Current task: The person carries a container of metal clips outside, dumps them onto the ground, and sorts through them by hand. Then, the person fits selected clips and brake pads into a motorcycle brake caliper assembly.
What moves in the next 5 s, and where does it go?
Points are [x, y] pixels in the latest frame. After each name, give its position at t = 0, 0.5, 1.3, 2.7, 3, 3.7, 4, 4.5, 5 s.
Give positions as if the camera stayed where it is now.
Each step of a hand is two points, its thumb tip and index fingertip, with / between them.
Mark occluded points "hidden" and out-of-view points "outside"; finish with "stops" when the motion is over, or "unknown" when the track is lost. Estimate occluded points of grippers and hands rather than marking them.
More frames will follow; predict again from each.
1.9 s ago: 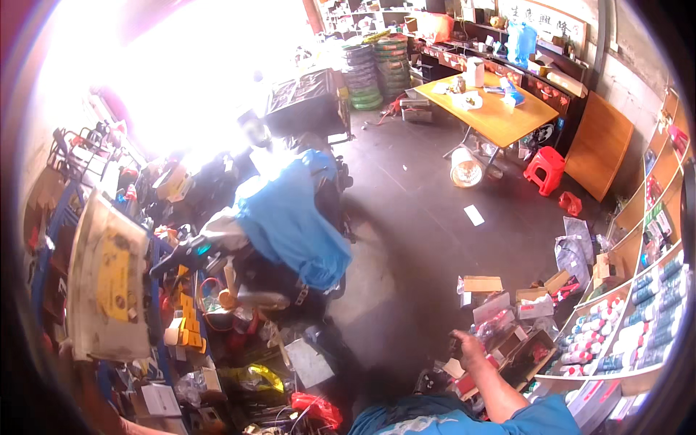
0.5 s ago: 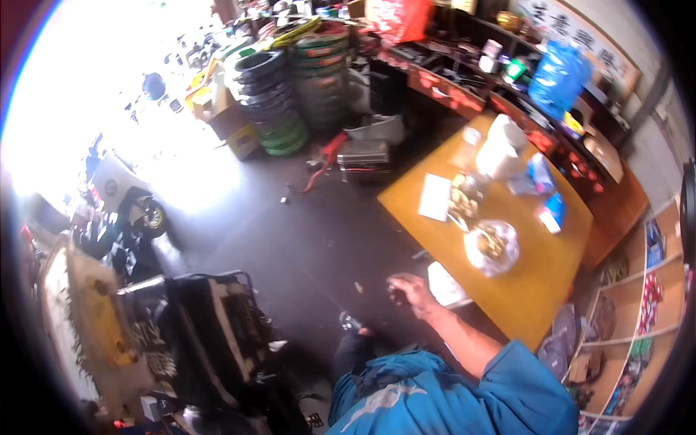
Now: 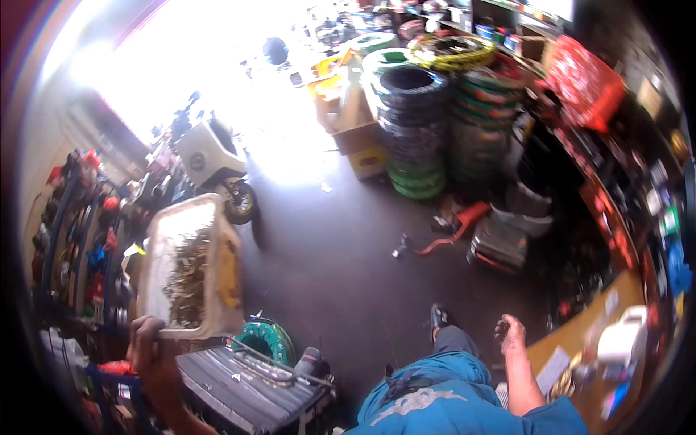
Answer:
translucent plastic container with yellow label: [191, 270] [256, 180] [256, 112] [247, 66] [244, 62] [232, 66] [226, 69] [222, 69] [217, 72]
heap of metal clips: [189, 281] [260, 182] [258, 112] [248, 66] [245, 62] [232, 66] [226, 69] [222, 69] [217, 72]
left hand: [166, 334]/[160, 324] [242, 207]/[242, 199] [248, 121]/[249, 118] [244, 70]/[244, 68] [241, 66]/[241, 64] [230, 68]/[230, 66] [223, 71]/[223, 70] [219, 72]/[219, 70] [215, 74]/[215, 73]
right hand: [507, 313]/[505, 314] [380, 164]/[378, 165] [300, 92]/[300, 94] [276, 54]/[277, 55] [287, 66]/[288, 67] [262, 57]/[262, 58] [248, 61]/[249, 62] [253, 68]/[253, 70] [220, 69]/[222, 72]

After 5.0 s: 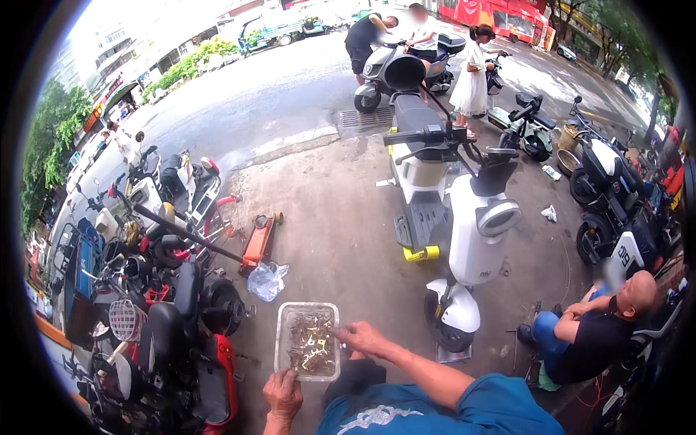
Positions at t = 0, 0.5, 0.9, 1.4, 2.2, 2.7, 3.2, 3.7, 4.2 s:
translucent plastic container with yellow label: [308, 341] [324, 194] [324, 148] [333, 118] [379, 79] [437, 84] [481, 97] [519, 125] [523, 182]
heap of metal clips: [311, 345] [325, 194] [324, 147] [333, 116] [381, 76] [437, 81] [480, 95] [519, 124] [524, 183]
left hand: [295, 382]/[297, 376] [299, 216]/[302, 207] [296, 150]/[294, 149] [322, 113]/[322, 115] [372, 71]/[376, 73] [431, 76]/[434, 78] [477, 90]/[480, 92] [518, 120]/[520, 122] [527, 177]/[528, 178]
right hand: [338, 331]/[342, 337] [334, 196]/[343, 208] [332, 146]/[336, 156] [339, 111]/[341, 119] [387, 95]/[384, 99] [416, 90]/[413, 94] [440, 108]/[436, 108] [445, 128]/[442, 126] [493, 176]/[490, 176]

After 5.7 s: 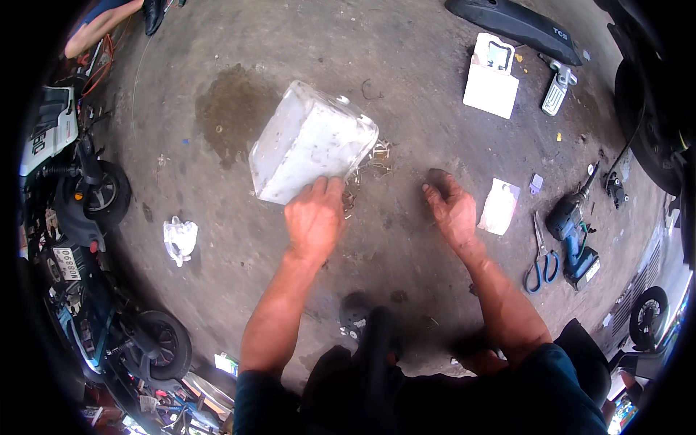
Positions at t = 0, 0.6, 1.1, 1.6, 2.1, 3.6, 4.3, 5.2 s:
translucent plastic container with yellow label: [311, 141] [229, 145] [251, 231] stops
heap of metal clips: [368, 161] [341, 163] stops
worn dark metal brake clip: hidden hidden hidden [459, 220] [425, 225] [387, 245] [400, 237] [404, 236]
small rusty metal clip: hidden hidden hidden hidden hidden [256, 253] [274, 240] [274, 240]
left hand: [334, 197]/[336, 195] [273, 198]/[273, 204] [227, 259]/[225, 257] [284, 293]/[270, 288] [382, 261]/[377, 248] [257, 257]/[252, 244] [356, 232]/[337, 221] [287, 255]/[270, 245]
right hand: [429, 188]/[440, 176] [429, 339]/[422, 332] [428, 271]/[428, 261] [451, 196]/[448, 195] [438, 227]/[428, 211] [402, 242]/[386, 222] [415, 233]/[403, 222] [416, 232]/[404, 222]

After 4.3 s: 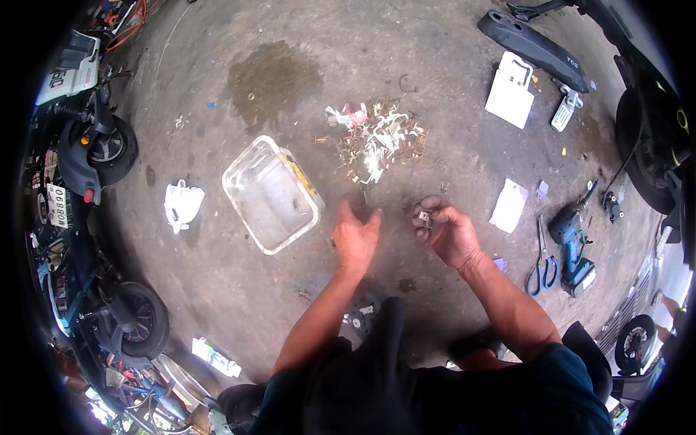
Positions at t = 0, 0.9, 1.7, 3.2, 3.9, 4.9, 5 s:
worn dark metal brake clip: [423, 217] [425, 218] [423, 224] [413, 211] [402, 222] [413, 216] [413, 215]
shiny metal brake spring clip: hidden hidden [383, 210] [431, 231] [419, 235] [389, 217] [389, 217]
left hand: [377, 212]/[359, 200] [312, 219]/[298, 203] [376, 221]/[375, 222] [397, 227]/[391, 201] [392, 225]/[395, 214] [380, 220]/[375, 212] [380, 220]/[376, 212]
right hand: [438, 214]/[427, 204] [438, 215]/[427, 205] [433, 207]/[422, 206] [428, 199]/[416, 202] [416, 200]/[405, 211] [424, 211]/[410, 195] [424, 211]/[411, 195]

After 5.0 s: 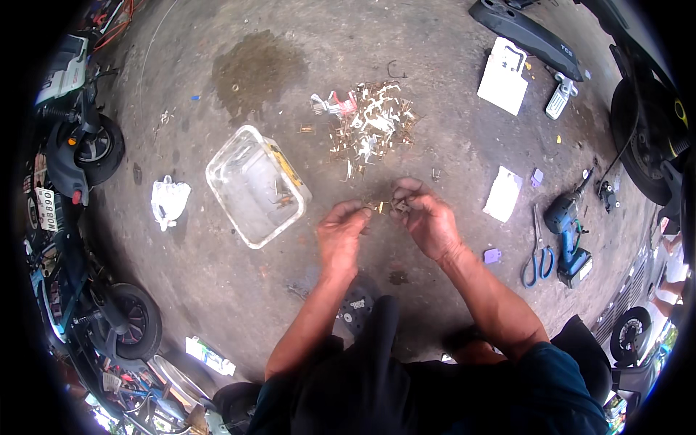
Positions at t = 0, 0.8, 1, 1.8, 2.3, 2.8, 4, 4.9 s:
worn dark metal brake clip: [401, 206] [383, 212] [385, 216] [377, 217] [394, 213] [393, 218] [387, 220] [395, 212]
shiny metal brake spring clip: [376, 208] [374, 213] [376, 216] [371, 219] [373, 217] [379, 219] [372, 218] [313, 219]
left hand: [367, 211]/[363, 203] [368, 214]/[371, 204] [368, 215]/[373, 205] [365, 222]/[370, 207] [360, 221]/[365, 205] [367, 220]/[370, 208] [366, 218]/[360, 208] [312, 223]/[306, 207]
right hand: [414, 201]/[399, 184] [392, 222]/[391, 179] [391, 225]/[388, 182] [384, 228]/[389, 181] [397, 224]/[393, 193] [394, 232]/[384, 198] [393, 234]/[383, 193] [398, 221]/[396, 189]

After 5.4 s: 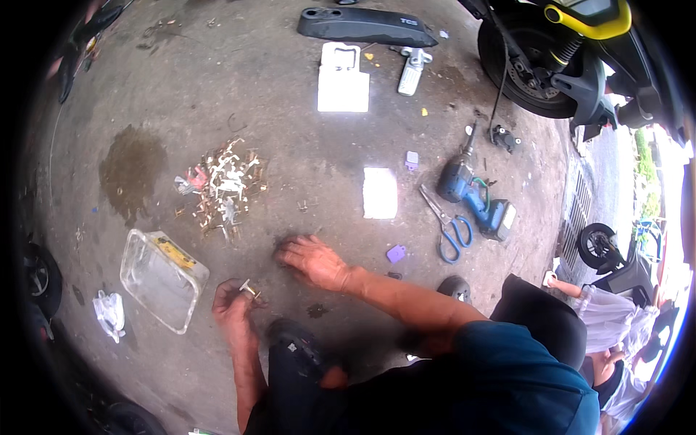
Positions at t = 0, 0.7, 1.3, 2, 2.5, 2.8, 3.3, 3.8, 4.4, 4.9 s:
worn dark metal brake clip: hidden hidden hidden hidden hidden [293, 259] [290, 260] [298, 252] [309, 241] [284, 258]
shiny metal brake spring clip: [250, 290] [282, 272] [294, 270] [229, 289] [181, 282] stops
purple brake pad: [396, 253] [401, 253] [302, 269] [318, 255] [332, 242] [328, 235] stops
left hand: [249, 292]/[243, 283] [276, 272]/[276, 260] [291, 273]/[287, 262] [228, 291]/[215, 275] [216, 294]/[203, 284] [286, 275]/[277, 263] [288, 263]/[282, 254] [239, 245]/[221, 237] [256, 242]/[257, 240] [247, 253]/[255, 251]
right hand: [299, 272]/[282, 249] [404, 264]/[403, 247] [318, 263]/[318, 262] [331, 253]/[329, 248] [346, 241]/[339, 228] [311, 260]/[309, 238] [294, 260]/[291, 253] [293, 248]/[281, 241] [312, 219]/[301, 228] [279, 243]/[276, 245]

